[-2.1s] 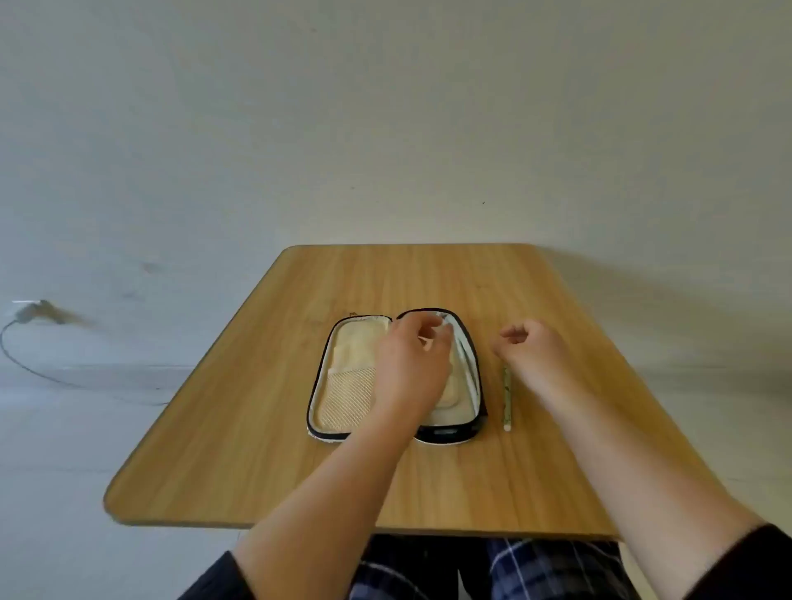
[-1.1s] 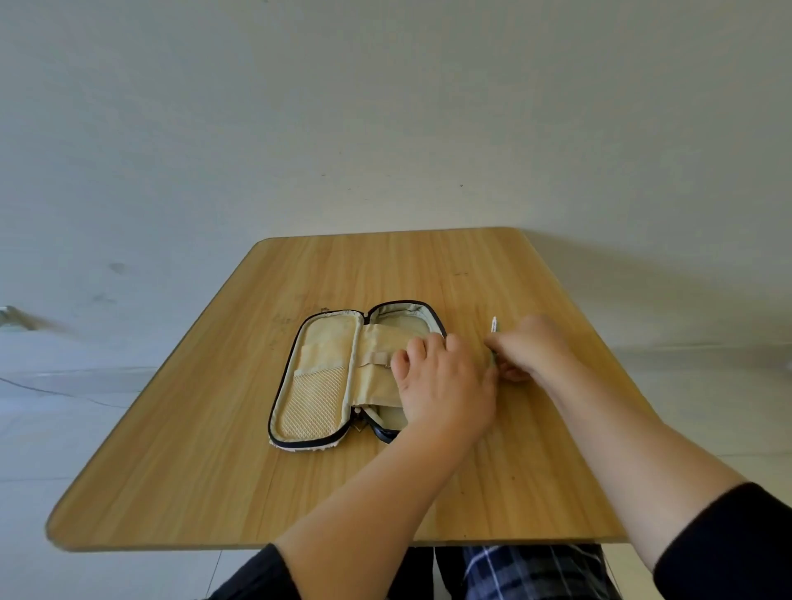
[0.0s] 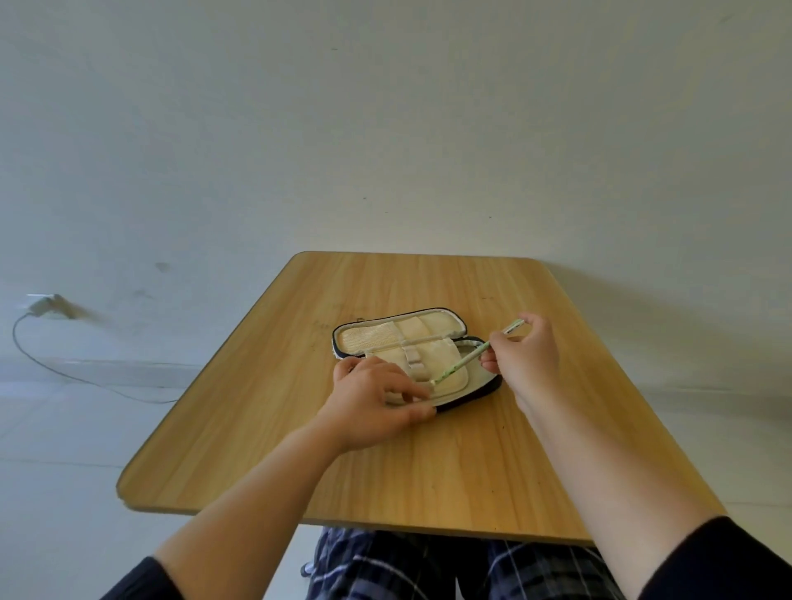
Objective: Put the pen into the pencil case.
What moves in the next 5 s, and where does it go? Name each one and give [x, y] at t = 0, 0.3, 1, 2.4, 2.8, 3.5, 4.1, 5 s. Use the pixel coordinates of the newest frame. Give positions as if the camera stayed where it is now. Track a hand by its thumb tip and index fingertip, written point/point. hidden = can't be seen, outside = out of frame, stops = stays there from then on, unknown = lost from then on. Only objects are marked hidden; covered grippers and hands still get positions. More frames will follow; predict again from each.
green and white pen: [478, 351] [480, 353] [473, 366] [444, 380] [442, 381] [432, 383] [425, 387] [418, 390]
left hand: [429, 398]/[431, 392] [394, 372]/[398, 365] [396, 383]/[395, 369] [387, 364]/[397, 370] [387, 365]/[397, 372] [409, 396]/[401, 382] [395, 393]/[394, 392] [386, 395]/[386, 391]
right hand: [498, 335]/[518, 312] [503, 335]/[522, 313] [485, 350]/[515, 336] [458, 357]/[492, 345] [454, 359]/[489, 347] [445, 363]/[476, 364] [447, 375]/[463, 368] [441, 380]/[449, 375]

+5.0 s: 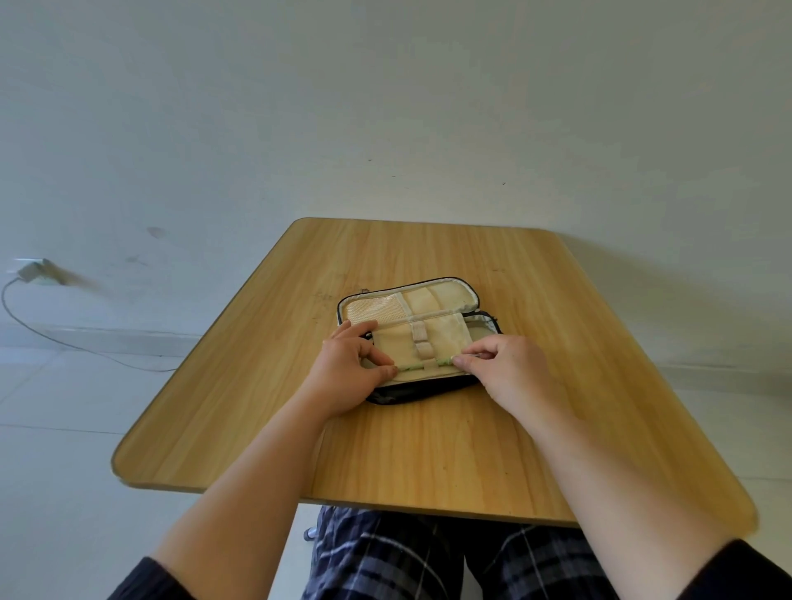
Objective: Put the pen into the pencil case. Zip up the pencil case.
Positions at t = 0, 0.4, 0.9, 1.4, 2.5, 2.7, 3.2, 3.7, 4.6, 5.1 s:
Avengers pencil case: [417, 339] [418, 338] [425, 339] [428, 335] [441, 356] [441, 358] [439, 357] [438, 361] [433, 364] [426, 361]
left hand: [395, 369]/[395, 365] [366, 314]/[346, 304] [365, 293]/[331, 298] [338, 269]/[359, 282] [391, 330]/[395, 326] [421, 355]/[404, 323] [461, 346]/[426, 335] [460, 360]/[436, 337] [456, 353]/[435, 342] [446, 344]/[424, 342]
right hand: [453, 354]/[461, 350] [474, 331]/[471, 327] [508, 329]/[512, 322] [517, 325]/[508, 344] [509, 333]/[510, 344] [509, 343]/[513, 340] [508, 331]/[513, 328] [490, 300]/[491, 306] [509, 297]/[512, 295] [509, 300]/[515, 295]

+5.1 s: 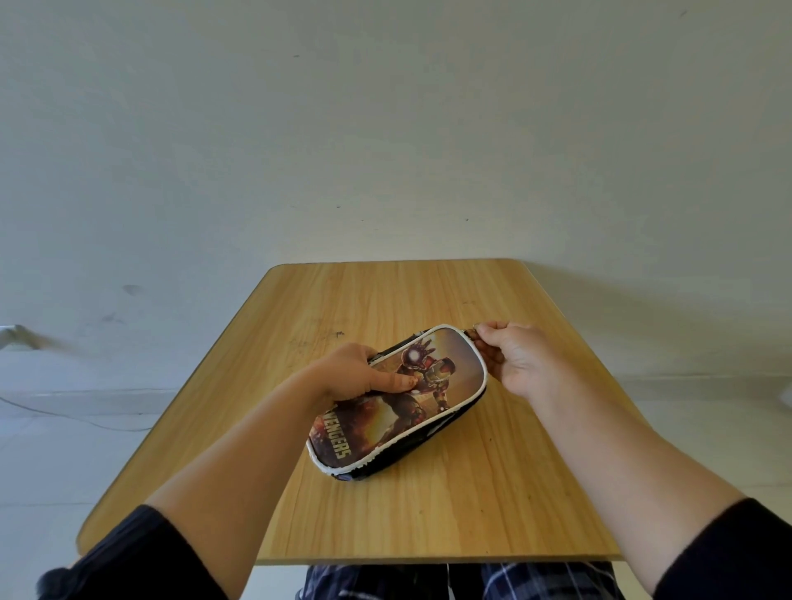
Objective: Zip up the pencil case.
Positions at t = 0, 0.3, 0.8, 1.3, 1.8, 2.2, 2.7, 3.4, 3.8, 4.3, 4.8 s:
Avengers pencil case: [398, 402] [399, 400] [396, 408] [393, 406] [391, 400] [392, 393] [396, 396] [390, 394] [385, 392] [381, 389] [379, 388]
left hand: [414, 384]/[396, 383] [415, 378]/[396, 379] [419, 389]/[405, 382] [416, 367]/[409, 376] [413, 362]/[405, 376] [406, 353]/[401, 371] [408, 353]/[410, 375] [406, 352]/[404, 376] [398, 351]/[395, 372] [389, 348]/[388, 368] [380, 346]/[381, 366]
right hand: [474, 335]/[478, 330] [474, 334]/[476, 331] [466, 325]/[470, 321] [459, 315]/[465, 309] [465, 317]/[470, 312] [463, 320]/[469, 315] [463, 326]/[457, 310] [443, 333]/[442, 332] [449, 336]/[441, 351] [444, 342]/[433, 347] [438, 349]/[427, 355]

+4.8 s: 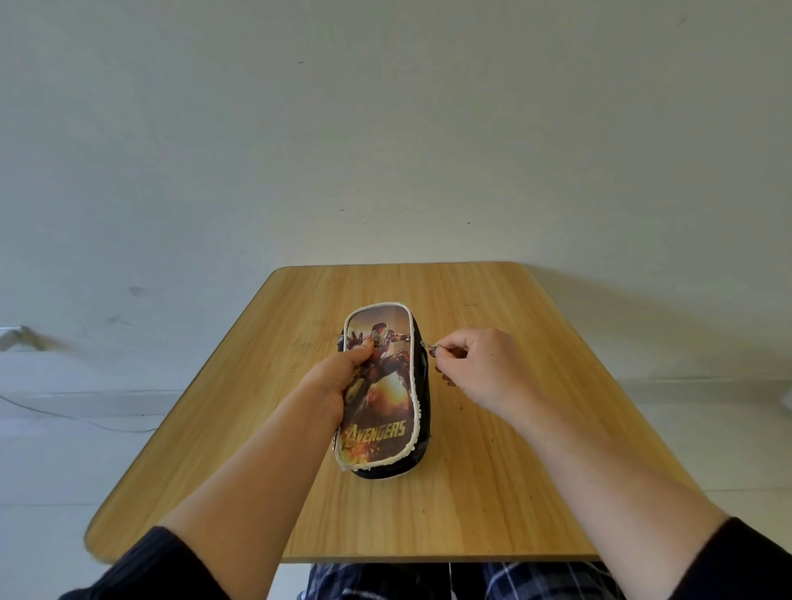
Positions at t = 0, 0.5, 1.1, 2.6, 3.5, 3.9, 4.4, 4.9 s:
Avengers pencil case: [382, 388] [378, 383] [371, 380] [379, 365] [363, 358] [368, 355] [372, 357] [366, 361]
left hand: [383, 348]/[385, 367] [374, 344]/[378, 363] [361, 340]/[364, 358] [389, 361]/[383, 361] [375, 348]/[364, 352] [382, 343]/[379, 349] [404, 358]/[403, 363] [398, 358]/[393, 361]
right hand: [440, 350]/[430, 356] [430, 357]/[421, 360] [429, 368]/[419, 371] [444, 365]/[442, 367] [445, 360]/[439, 362] [454, 347]/[448, 349] [457, 353]/[452, 354] [450, 359]/[447, 360]

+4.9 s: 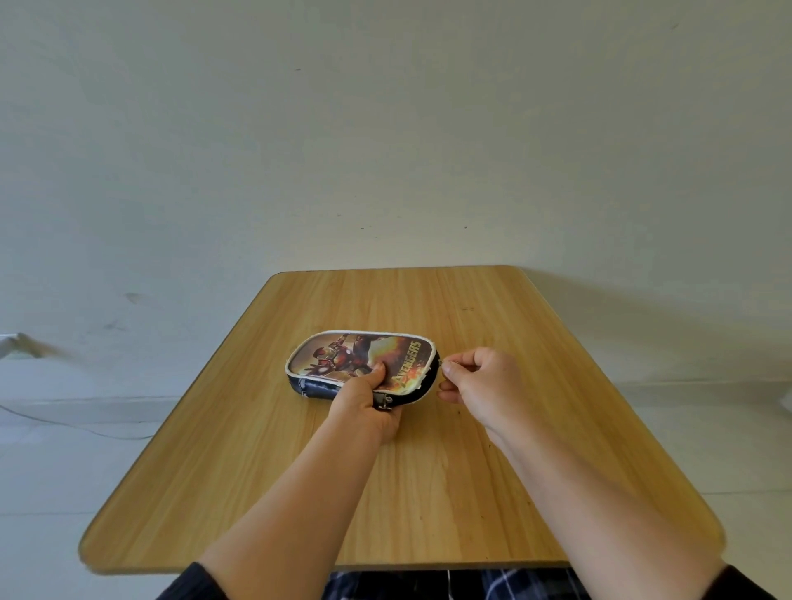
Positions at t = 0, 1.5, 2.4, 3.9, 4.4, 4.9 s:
Avengers pencil case: [363, 366] [363, 365] [360, 366] [360, 369] [361, 365] [406, 370]
left hand: [395, 363]/[390, 366] [405, 359]/[397, 366] [399, 356]/[392, 362] [404, 361]/[403, 367] [403, 362]/[401, 366] [421, 389]/[418, 383]
right hand: [447, 364]/[444, 365] [449, 359]/[449, 361] [441, 369]/[440, 368] [413, 385]/[415, 386] [411, 387]/[413, 391] [454, 351]/[460, 343]

